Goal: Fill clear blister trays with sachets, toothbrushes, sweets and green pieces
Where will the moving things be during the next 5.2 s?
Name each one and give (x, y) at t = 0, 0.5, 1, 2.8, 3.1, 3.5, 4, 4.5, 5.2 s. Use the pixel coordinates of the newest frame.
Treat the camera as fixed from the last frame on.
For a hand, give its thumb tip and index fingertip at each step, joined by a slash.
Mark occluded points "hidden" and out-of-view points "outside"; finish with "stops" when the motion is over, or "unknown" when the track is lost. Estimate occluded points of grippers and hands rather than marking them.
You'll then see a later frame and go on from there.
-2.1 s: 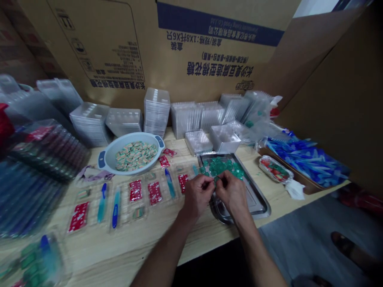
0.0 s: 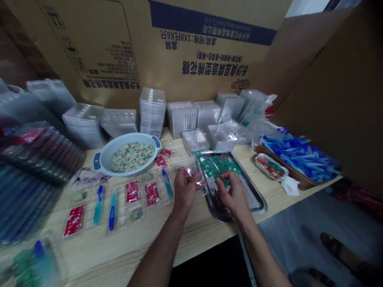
clear blister tray lid with green pieces: (197, 172) (195, 168) (195, 166) hidden (158, 190) (143, 242) (118, 224) (80, 212) (88, 208)

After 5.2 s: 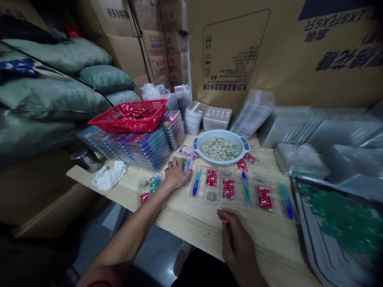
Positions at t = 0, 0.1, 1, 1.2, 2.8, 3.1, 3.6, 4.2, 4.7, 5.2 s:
clear blister tray lid: (206, 184) (206, 184) (209, 180) (214, 181) (290, 184) (292, 187) (298, 194) (314, 201) (314, 203) (312, 206)
left hand: (191, 170)/(181, 159) (190, 166)/(179, 157) (222, 176)/(212, 165) (222, 178)/(216, 171) (295, 182)/(283, 172) (301, 187)/(292, 176) (317, 194)/(299, 184) (320, 208)/(317, 186) (323, 207)/(324, 208) (320, 210)/(320, 211)
right hand: (224, 227)/(217, 215) (224, 226)/(217, 215) (228, 229)/(217, 218) (256, 228)/(258, 213) (375, 226)/(360, 221) (366, 240)/(354, 222) outside/(381, 229) outside/(376, 216) (339, 208)/(342, 202) (333, 212)/(335, 207)

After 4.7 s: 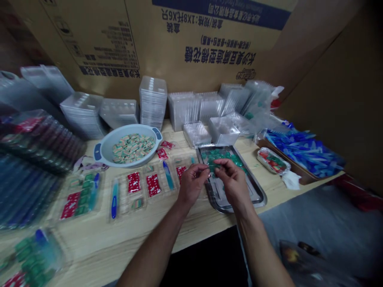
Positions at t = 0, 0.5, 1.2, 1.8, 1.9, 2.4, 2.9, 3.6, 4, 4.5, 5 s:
clear blister tray lid: (205, 171) (205, 173) (195, 169) (201, 173) stops
left hand: (209, 170)/(211, 170) (209, 173)/(209, 174) (202, 165)/(202, 167) (205, 168)/(208, 164) (204, 168)/(208, 165) (201, 167)/(203, 166) (202, 169)/(203, 167) (200, 167)/(203, 168) (198, 167)/(201, 167) (200, 169)/(202, 170) (198, 166)/(202, 168)
right hand: (214, 168)/(215, 162) (213, 172)/(214, 168) (237, 172)/(230, 160) (210, 167)/(208, 171) (210, 165)/(210, 173) (207, 167)/(204, 165) (207, 166)/(204, 166) (205, 165)/(204, 166) (204, 165)/(205, 163) (206, 169)/(203, 171) (210, 168)/(208, 167)

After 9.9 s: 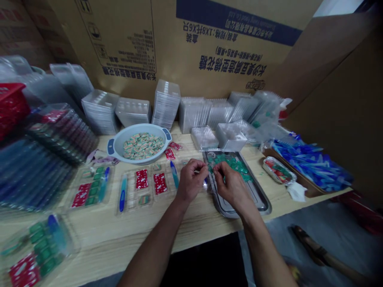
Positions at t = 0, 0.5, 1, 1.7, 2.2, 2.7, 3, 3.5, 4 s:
left hand: (206, 168)/(208, 171) (206, 168)/(206, 171) (207, 168)/(208, 170) (210, 174)/(213, 176) (208, 174)/(211, 177) (210, 175)/(212, 178) (209, 174)/(213, 176) (210, 175)/(212, 178) (207, 176)/(210, 179)

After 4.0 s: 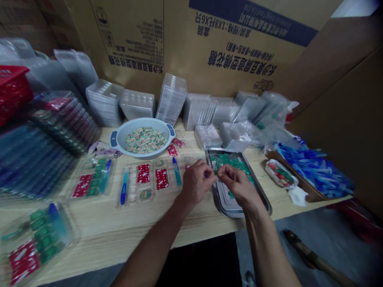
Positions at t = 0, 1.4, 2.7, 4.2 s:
left hand: (211, 175)/(213, 177) (210, 171)/(214, 172) (213, 172)/(216, 175) (209, 167)/(213, 158)
right hand: (216, 172)/(219, 177) (220, 175)/(222, 177) (224, 171)/(223, 174) (230, 164)/(230, 163)

